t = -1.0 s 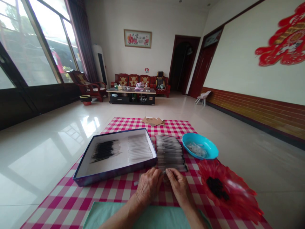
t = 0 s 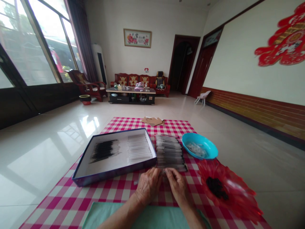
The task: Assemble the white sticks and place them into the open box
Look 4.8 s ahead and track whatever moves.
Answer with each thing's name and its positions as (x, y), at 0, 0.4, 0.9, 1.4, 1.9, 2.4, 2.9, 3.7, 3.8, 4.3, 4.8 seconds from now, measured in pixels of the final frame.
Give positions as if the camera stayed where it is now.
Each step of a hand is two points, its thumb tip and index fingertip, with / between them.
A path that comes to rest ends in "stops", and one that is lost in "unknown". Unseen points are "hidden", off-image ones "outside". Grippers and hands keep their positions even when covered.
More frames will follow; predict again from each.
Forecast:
translucent white pen barrel: (150, 178) (150, 177) (150, 177) (150, 177) (150, 177) (150, 176) (149, 176) (152, 177) (151, 177) (147, 177) (143, 178)
small black pen tip: hidden (166, 168) hidden hidden hidden (169, 168) (193, 165) hidden hidden hidden hidden
left hand: (160, 175)/(161, 178) (161, 175)/(161, 177) (160, 175)/(161, 177) (160, 175)/(161, 178) (160, 175)/(160, 178) (160, 173)/(161, 176) (160, 172)/(161, 174) (163, 177)/(166, 175) (164, 177)/(167, 176) (162, 176)/(165, 176) (161, 177)/(162, 178)
right hand: (168, 170)/(165, 170) (168, 170)/(165, 168) (168, 169)/(165, 169) (167, 170)/(164, 170) (166, 170)/(164, 171) (170, 169)/(168, 167) (195, 170)/(192, 164) (170, 175)/(167, 175) (170, 176)/(168, 176) (183, 170)/(182, 166) (169, 175)/(164, 171)

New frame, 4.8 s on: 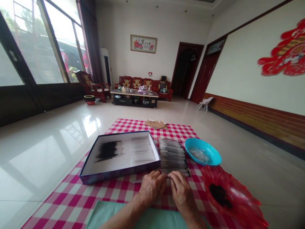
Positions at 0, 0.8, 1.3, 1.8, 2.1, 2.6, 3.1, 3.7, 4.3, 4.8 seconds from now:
translucent white pen barrel: (147, 180) (145, 181) (105, 157) (97, 157) (92, 156) (166, 178) (160, 173) (160, 178) (162, 175) (161, 177)
thin black ink refill: (165, 177) (162, 178) (126, 152) (112, 155) (104, 157) (106, 162) stops
small translucent end cap: hidden hidden hidden hidden hidden hidden (172, 179) (173, 178) (173, 175) (174, 173)
left hand: (164, 181)/(166, 181) (162, 179)/(162, 182) (126, 152)/(126, 154) unknown
right hand: (173, 178)/(168, 174) (170, 180)/(168, 171) (171, 180)/(169, 169) (170, 180)/(167, 170) (170, 180)/(167, 171) (172, 181)/(168, 173) (170, 181)/(168, 174) (172, 178)/(169, 177) (175, 173)/(172, 178) (178, 173)/(176, 171)

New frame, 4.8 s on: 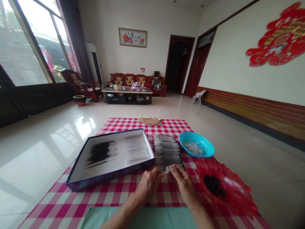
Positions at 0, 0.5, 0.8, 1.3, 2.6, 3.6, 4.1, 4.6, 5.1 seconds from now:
translucent white pen barrel: (155, 175) (156, 173) (156, 175) (156, 175) (136, 156) hidden hidden hidden hidden
translucent white pen barrel: hidden hidden hidden hidden (170, 172) (166, 171) (168, 169) (151, 180) (150, 180)
small translucent end cap: (169, 169) (170, 167) (198, 159) (200, 143) hidden hidden hidden hidden hidden
left hand: (162, 174)/(162, 178) (161, 172)/(161, 174) (161, 173)/(162, 174) (161, 173)/(162, 175) (141, 158)/(143, 157) (161, 178)/(165, 176) (155, 175)/(160, 173) (160, 177)/(161, 180) (162, 176)/(161, 181)
right hand: (173, 169)/(171, 167) (176, 166)/(174, 165) (199, 162)/(196, 158) (198, 143)/(197, 139) (172, 173)/(169, 169) (170, 178)/(164, 173) (180, 170)/(179, 164) (167, 172)/(166, 173) (168, 172)/(165, 173)

